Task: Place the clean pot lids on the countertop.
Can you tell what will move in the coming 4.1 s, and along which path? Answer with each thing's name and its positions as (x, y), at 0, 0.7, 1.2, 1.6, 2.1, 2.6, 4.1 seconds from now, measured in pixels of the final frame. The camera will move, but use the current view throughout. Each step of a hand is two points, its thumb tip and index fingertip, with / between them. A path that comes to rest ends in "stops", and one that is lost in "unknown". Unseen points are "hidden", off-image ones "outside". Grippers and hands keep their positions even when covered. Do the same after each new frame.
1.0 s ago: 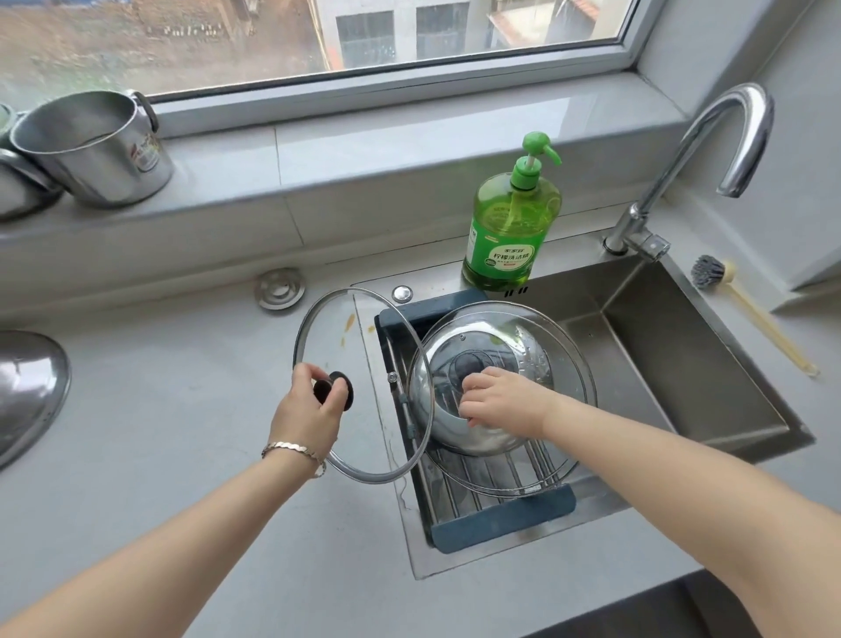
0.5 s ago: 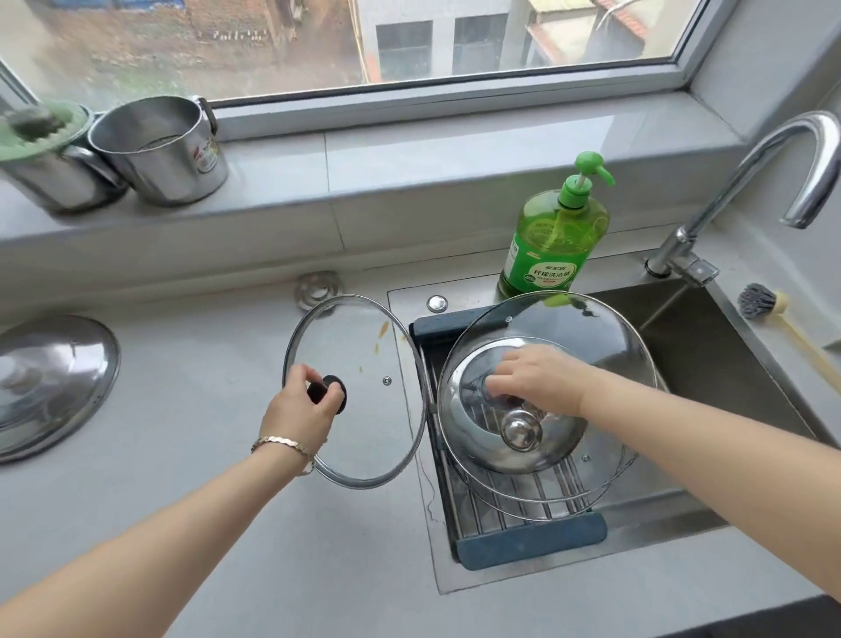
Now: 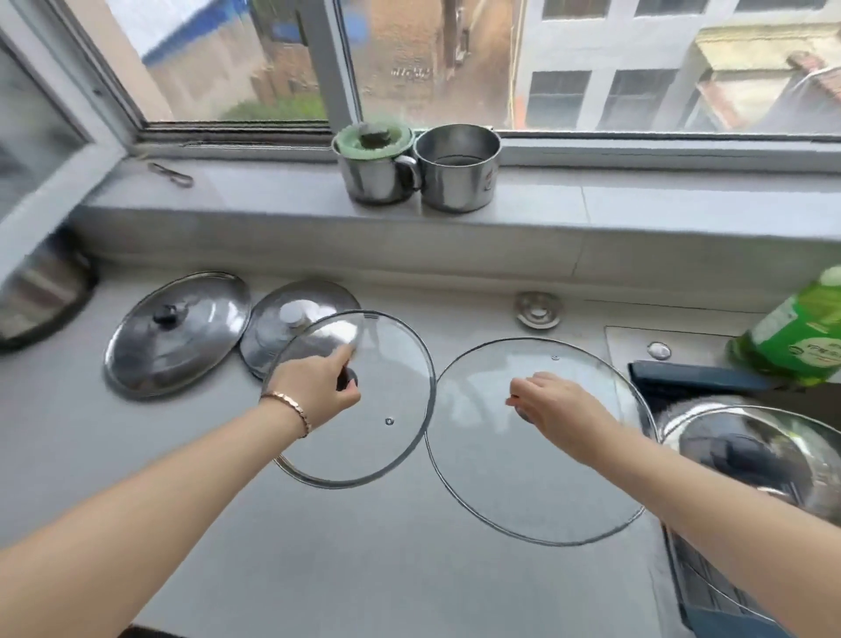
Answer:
small glass lid with black knob: (350, 399) (121, 424) (131, 427) (127, 419) stops
large glass lid with metal knob: (541, 441) (243, 460) stops
medium glass lid with shiny knob: (769, 510) (769, 510) (769, 510) (769, 510) (769, 510) (768, 511) (409, 381)
wide steel-rimmed lid with dark knob: (749, 463) (749, 463) (749, 463) (749, 463) (749, 463) (749, 463) (556, 414)
left hand: (351, 374)/(340, 363) (116, 411)/(122, 392) (125, 420)/(130, 401) (203, 397)/(213, 385) (525, 436)/(524, 437) (783, 519)/(768, 494) (404, 341)/(395, 338)
right hand: (513, 396)/(528, 398) (222, 442)/(230, 449) (205, 453)/(212, 443) (268, 447)/(273, 435) (644, 487)/(639, 486) outside (532, 388)/(549, 375)

